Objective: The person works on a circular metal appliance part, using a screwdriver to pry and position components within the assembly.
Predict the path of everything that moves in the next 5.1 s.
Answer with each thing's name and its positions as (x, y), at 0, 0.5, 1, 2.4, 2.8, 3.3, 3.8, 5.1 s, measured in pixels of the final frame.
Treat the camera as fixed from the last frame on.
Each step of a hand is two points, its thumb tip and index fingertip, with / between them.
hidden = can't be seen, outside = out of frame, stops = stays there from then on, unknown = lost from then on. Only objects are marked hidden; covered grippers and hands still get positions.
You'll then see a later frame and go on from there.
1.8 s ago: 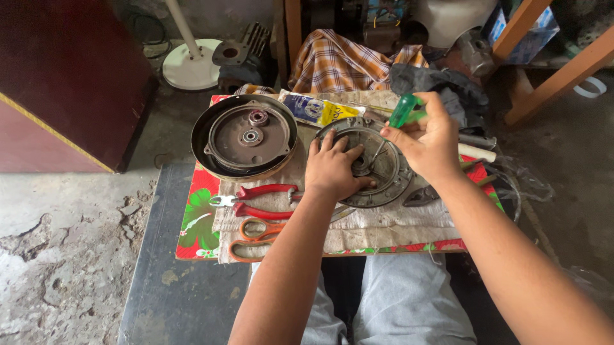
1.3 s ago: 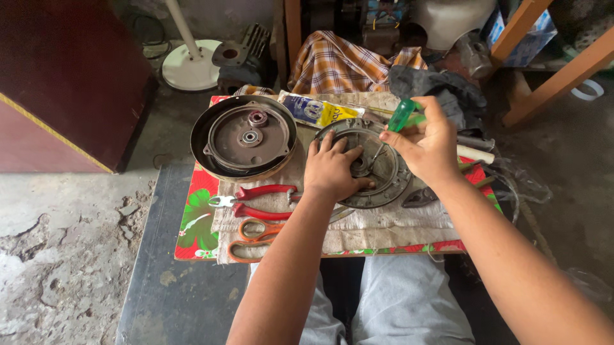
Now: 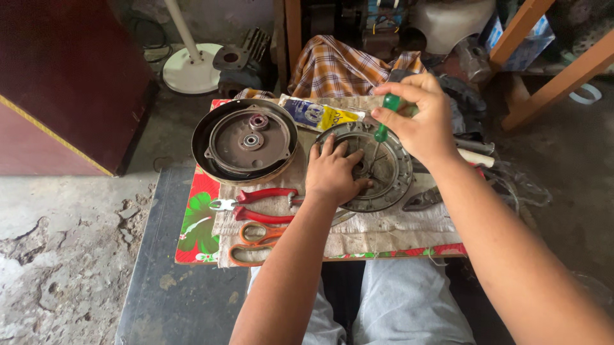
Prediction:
green-handled screwdriver: (383, 130) (384, 131) (382, 132) (440, 141) stops
left hand: (372, 185)/(361, 150) (373, 186)/(362, 150) (374, 185)/(362, 150) (369, 178)/(368, 158) (370, 175)/(372, 172) (375, 171)/(375, 170) stops
right hand: (376, 113)/(378, 93) (379, 113)/(380, 96) (374, 114)/(374, 92) (441, 137)/(462, 128) (436, 140)/(451, 134) (433, 140)/(448, 136) (433, 141)/(447, 136) (430, 145)/(439, 138)

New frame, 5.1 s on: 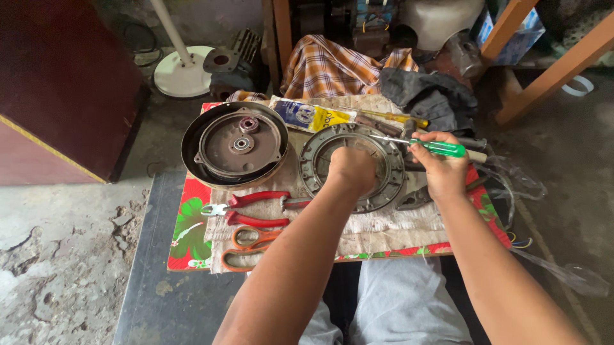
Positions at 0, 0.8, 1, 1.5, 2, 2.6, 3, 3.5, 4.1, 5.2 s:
left hand: (364, 177)/(361, 176) (366, 177)/(364, 175) (366, 176)/(364, 177) (363, 177)/(363, 176) (364, 178)/(363, 175) (366, 174)/(365, 174) (367, 176)/(365, 174) (366, 173)/(366, 175) (366, 167)/(366, 171) (330, 212)/(337, 183)

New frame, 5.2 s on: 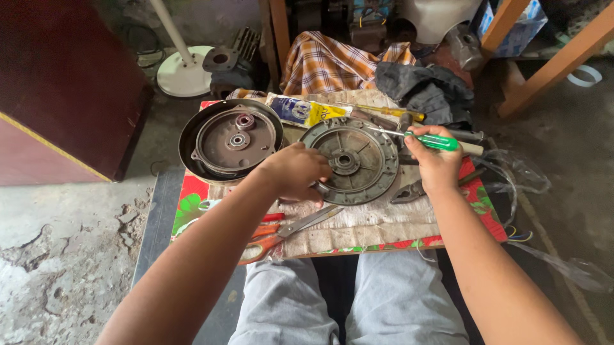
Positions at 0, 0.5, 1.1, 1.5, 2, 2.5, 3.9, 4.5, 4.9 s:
green-handled screwdriver: (415, 137) (419, 137) (424, 135) (423, 138) (404, 137) (375, 122) (382, 97) (360, 122) (359, 122)
left hand: (321, 205)/(328, 177) (390, 184)/(364, 170) (314, 156)/(309, 147) (339, 168)/(331, 141) (350, 173)/(341, 148) stops
right hand: (407, 140)/(417, 133) (410, 137)/(422, 131) (419, 133)/(429, 129) (420, 134)/(434, 128) (405, 132)/(423, 112) (369, 125)/(380, 87) (370, 72)/(370, 90) (372, 65)/(371, 90) (343, 108)/(373, 117)

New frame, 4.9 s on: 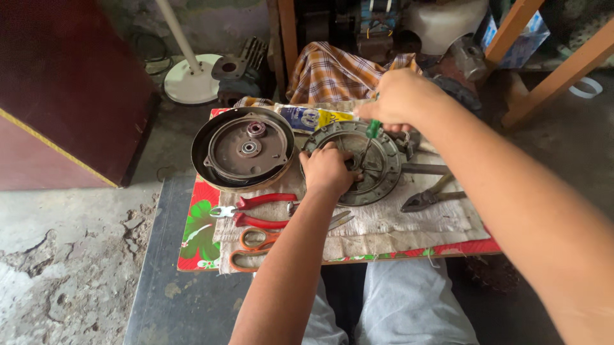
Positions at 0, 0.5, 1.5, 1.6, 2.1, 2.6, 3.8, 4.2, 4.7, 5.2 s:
green-handled screwdriver: (374, 128) (378, 139) (386, 148) (385, 146) (385, 148) (382, 147) (369, 144) (365, 153) (378, 126) (386, 124)
right hand: (358, 115)/(388, 123) (381, 133)/(387, 126) (388, 157)/(399, 141) (387, 153)/(398, 138) (387, 157)/(398, 142) (385, 156)/(396, 142) (378, 140)/(363, 141) (352, 143)/(363, 134) (382, 113)/(385, 101) (377, 122)/(400, 102)

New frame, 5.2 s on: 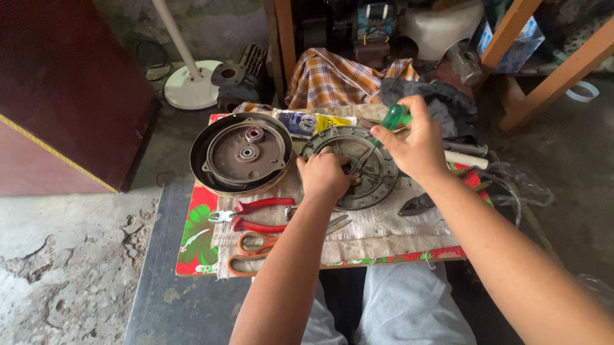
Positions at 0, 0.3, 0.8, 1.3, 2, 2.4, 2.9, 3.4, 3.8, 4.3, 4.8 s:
green-handled screwdriver: (384, 129) (384, 133) (381, 133) (381, 129) (370, 130) (377, 129) (393, 108) (354, 142) (360, 139) (373, 140) (364, 147)
left hand: (359, 183)/(347, 162) (359, 183)/(347, 161) (360, 184)/(347, 162) (359, 184)/(347, 161) (361, 183)/(343, 159) (361, 183)/(344, 159) (361, 185)/(344, 162) (360, 183)/(345, 159) (360, 183)/(344, 160) (361, 183)/(344, 158) (360, 169)/(353, 146)
right hand: (375, 127)/(397, 107) (376, 124)/(400, 108) (373, 123)/(396, 109) (367, 123)/(395, 109) (356, 121)/(362, 99) (362, 106)/(378, 96) (392, 81)/(378, 105) (338, 89)/(350, 111) (349, 87)/(364, 113) (361, 129)/(390, 129) (381, 138)/(376, 147)

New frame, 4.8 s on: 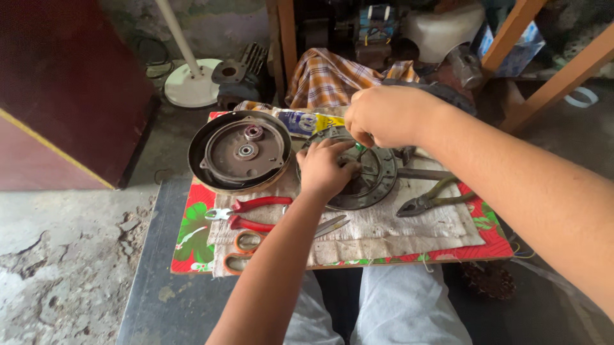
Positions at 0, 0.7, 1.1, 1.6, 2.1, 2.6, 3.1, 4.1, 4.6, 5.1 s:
green-handled screwdriver: (361, 146) (369, 132) (371, 131) (368, 135) (365, 135) (359, 131) (371, 134) (364, 135) (368, 132) (423, 154)
left hand: (357, 168)/(351, 146) (367, 154)/(363, 149) (365, 155)/(361, 148) (366, 158)/(360, 151) (359, 165)/(357, 156) (365, 158)/(356, 155) (368, 153)/(366, 148) (371, 156)/(358, 151) (354, 169)/(356, 162) (361, 170)/(362, 161)
right hand: (378, 137)/(373, 146) (361, 128)/(366, 113) (372, 126)/(367, 114) (368, 133)/(365, 118) (374, 131)/(365, 129) (347, 113)/(370, 102) (385, 125)/(362, 130) (352, 117)/(360, 113) (372, 132)/(361, 117) (441, 146)/(455, 142)

